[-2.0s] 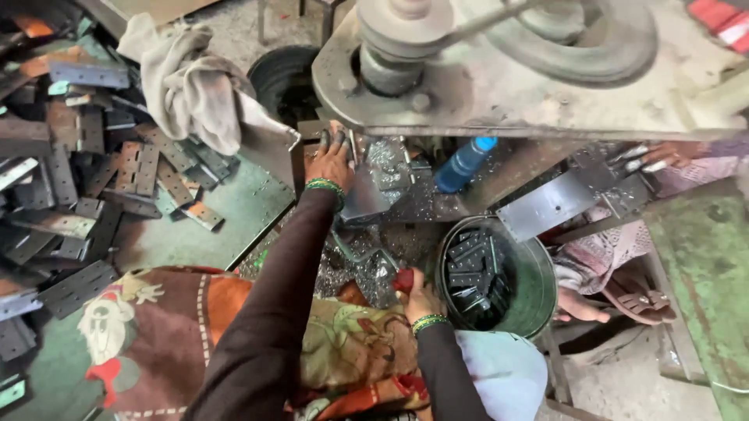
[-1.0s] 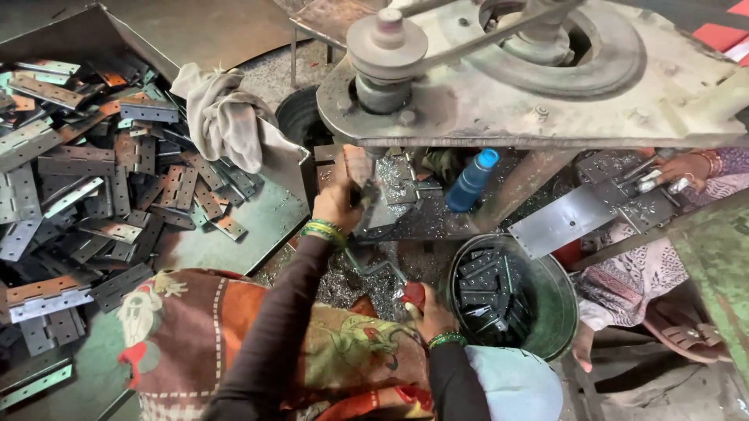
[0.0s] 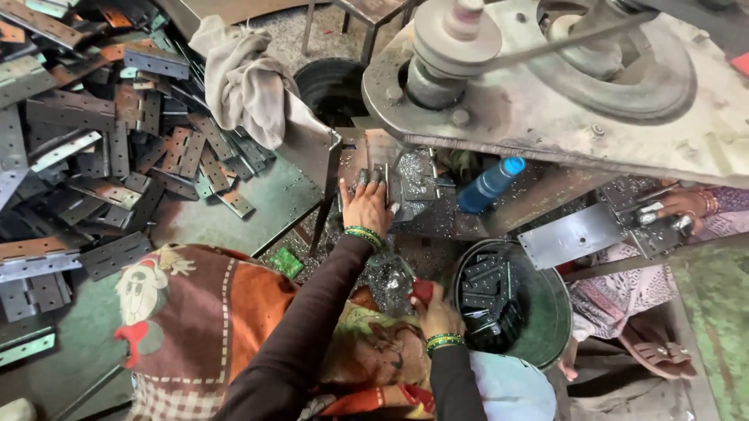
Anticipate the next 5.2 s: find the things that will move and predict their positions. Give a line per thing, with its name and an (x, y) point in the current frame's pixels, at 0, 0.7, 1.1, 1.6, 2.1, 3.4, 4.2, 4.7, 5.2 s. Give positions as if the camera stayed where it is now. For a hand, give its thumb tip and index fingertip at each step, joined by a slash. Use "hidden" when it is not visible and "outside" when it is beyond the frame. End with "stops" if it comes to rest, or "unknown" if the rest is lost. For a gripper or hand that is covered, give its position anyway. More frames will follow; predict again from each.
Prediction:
crank handle with red grip: (421, 291) (426, 296) (431, 285) (436, 275) (432, 282) (425, 291) stops
steel butt hinge: (370, 187) (373, 193) (375, 174) (374, 168) (373, 166) hidden hidden hidden hidden
left hand: (390, 210)/(380, 184) (387, 214)/(386, 194) (391, 197)/(384, 180) (386, 194)/(384, 173) (382, 201)/(383, 181) (307, 202)/(319, 187) (280, 206)/(273, 197) (275, 201)/(275, 183) (287, 210)/(282, 200)
right hand: (415, 299)/(433, 284) (419, 306)/(439, 288) (424, 294)/(445, 279) (431, 289)/(452, 273) (427, 295)/(448, 276) (418, 303)/(436, 281) (421, 308)/(438, 285) stops

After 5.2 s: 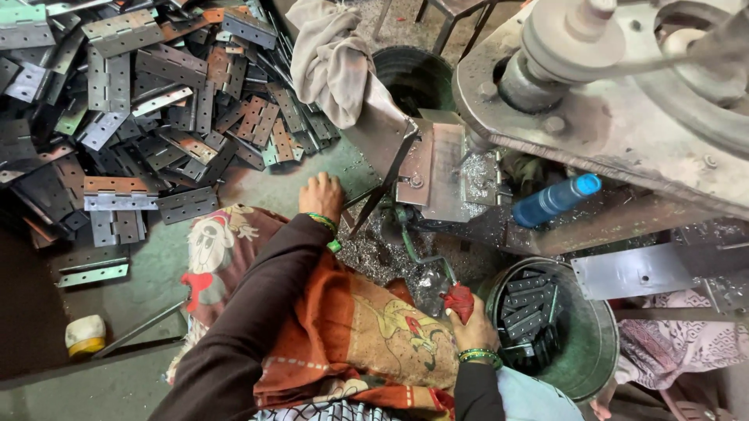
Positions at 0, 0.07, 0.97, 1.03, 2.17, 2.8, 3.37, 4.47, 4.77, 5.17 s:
crank handle with red grip: (459, 301) (459, 302) (459, 301) (460, 300) (457, 297) (476, 283) (479, 282) (468, 296) (462, 299) (472, 289)
steel butt hinge: hidden hidden hidden hidden (421, 184) (437, 188) (433, 185) (435, 174) (435, 161) (434, 158)
left hand: (334, 191)/(332, 181) (335, 188)/(333, 181) (330, 187)/(328, 175) (331, 184)/(328, 171) (435, 194)/(415, 174) (452, 215)/(440, 187) (448, 215)/(442, 188) (437, 197)/(442, 172) (435, 183)/(442, 161) (436, 179)/(444, 155)
right hand: (450, 313)/(472, 293) (449, 313)/(472, 294) (450, 313)/(473, 294) (451, 313)/(473, 294) (447, 309)/(470, 289) (468, 298)/(493, 290) (471, 293)/(497, 286) (458, 304)/(481, 286) (453, 302)/(479, 289) (464, 304)/(489, 283)

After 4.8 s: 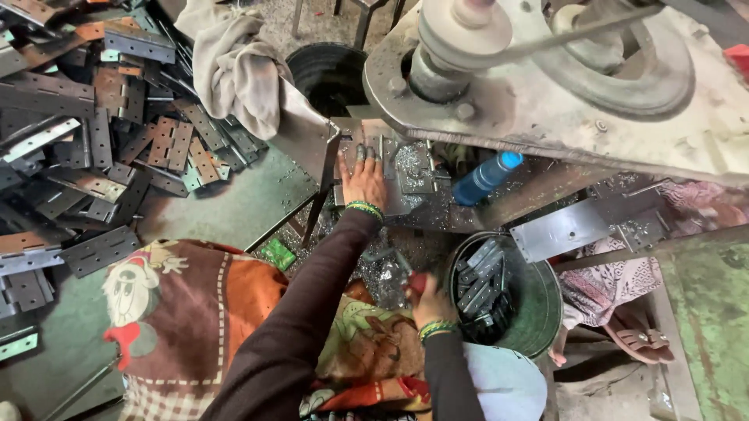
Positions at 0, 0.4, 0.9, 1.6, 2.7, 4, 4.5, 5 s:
crank handle with red grip: (417, 284) (424, 273) (416, 283) (406, 280) (411, 285) (417, 282) (413, 285) (423, 270)
steel butt hinge: (366, 156) (365, 153) (362, 141) (384, 211) (362, 177) (366, 159) (366, 158) (368, 147)
left hand: (371, 177)/(375, 154) (371, 173)/(375, 149) (378, 169)/(371, 143) (383, 218)/(392, 206) (378, 202)/(374, 178) (377, 187)/(376, 171) (378, 194)/(374, 171) (376, 180)/(374, 158)

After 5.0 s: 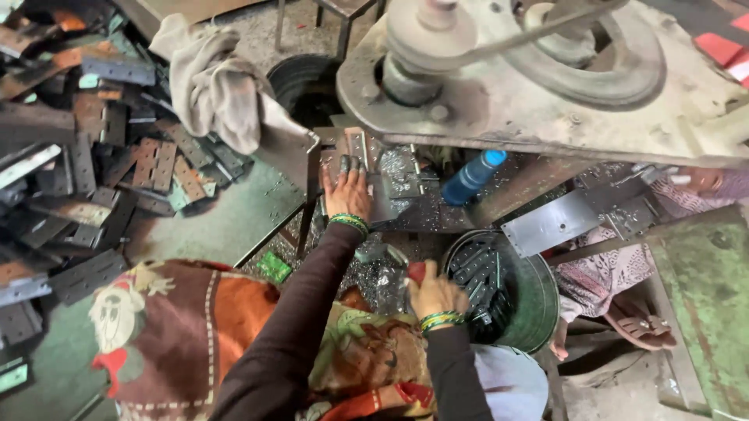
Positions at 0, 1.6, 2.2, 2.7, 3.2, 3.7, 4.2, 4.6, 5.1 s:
crank handle with red grip: (417, 272) (403, 297) (403, 293) (409, 288) (413, 288) (413, 287) (411, 287) (411, 286) (418, 269)
copper-tinted steel butt hinge: (154, 164) (154, 164) (154, 164) (154, 164) (199, 183) (202, 179) (257, 198) (344, 199) (352, 189)
left hand: (363, 187)/(360, 165) (244, 180)/(234, 169) (218, 202)/(204, 193) (213, 194)/(186, 178) (255, 209)/(220, 182) (249, 200)/(221, 192) (270, 197)/(254, 182) (370, 233)/(375, 202) (379, 209)/(362, 180)
right hand: (413, 285)/(430, 268) (396, 313)/(415, 289) (396, 307)/(416, 284) (403, 299)/(420, 278) (407, 299)/(425, 277) (407, 299)/(425, 276) (403, 299)/(420, 277) (405, 299)/(421, 275) (417, 287)/(437, 266)

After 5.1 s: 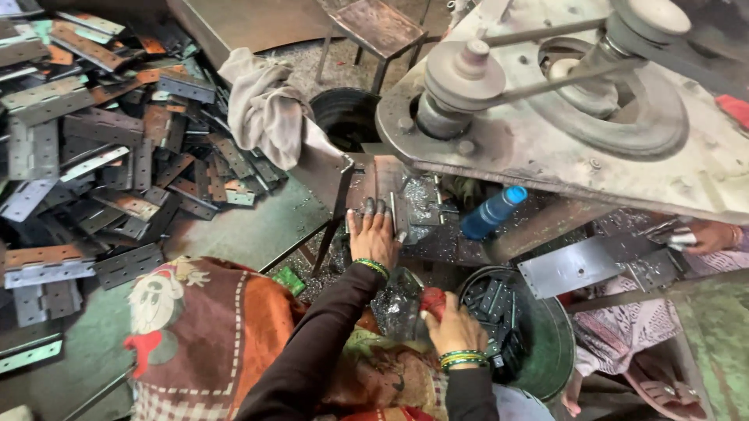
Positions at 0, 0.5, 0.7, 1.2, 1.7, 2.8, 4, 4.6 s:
crank handle with red grip: (432, 302) (429, 312) (429, 310) (432, 304) (427, 315) (424, 321) (421, 322) (419, 316)
copper-tinted steel butt hinge: (377, 214) (377, 211) (378, 203) (378, 195) (378, 189) (377, 178) (376, 176) (384, 237)
left hand: (399, 237)/(386, 208) (390, 231)/(385, 210) (394, 219)/(387, 201) (387, 216)/(386, 198) (383, 210)/(386, 190) (381, 200)/(385, 178) (379, 198)/(384, 179) (379, 245)/(387, 235)
right hand: (429, 320)/(451, 300) (426, 326)/(445, 309) (422, 324)/(444, 309) (427, 320)/(450, 310) (422, 327)/(444, 315) (418, 331)/(439, 311) (414, 338)/(436, 309) (414, 332)/(431, 312)

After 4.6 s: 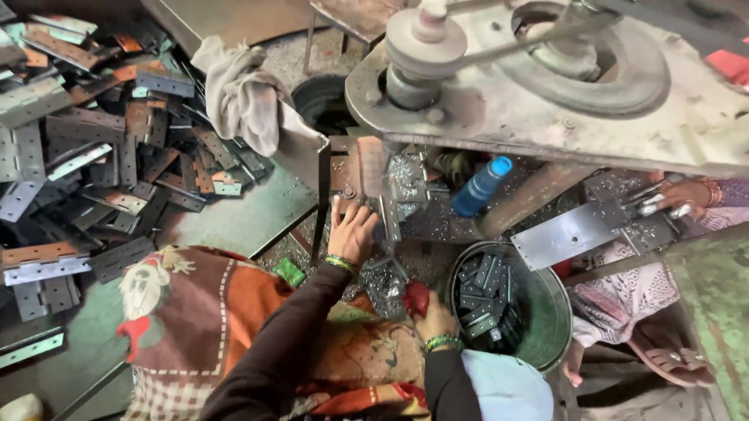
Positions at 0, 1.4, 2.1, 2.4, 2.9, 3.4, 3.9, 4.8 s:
crank handle with red grip: (417, 297) (420, 299) (423, 298) (431, 283) (430, 286) (423, 298) (422, 299) (425, 290)
copper-tinted steel butt hinge: (372, 218) (367, 198) (368, 193) (368, 197) (368, 190) (369, 185) (366, 176) (367, 160)
left hand: (369, 226)/(376, 216) (388, 212)/(374, 192) (374, 217)/(375, 195) (376, 219)/(376, 202) (380, 209)/(376, 193) (381, 211)/(377, 193) (374, 205)/(377, 181) (377, 205)/(376, 188)
right hand: (413, 312)/(429, 292) (413, 311)/(433, 293) (416, 308)/(435, 290) (425, 295)/(445, 278) (425, 300)/(445, 281) (419, 308)/(437, 285) (412, 307)/(432, 286) (420, 305)/(439, 278)

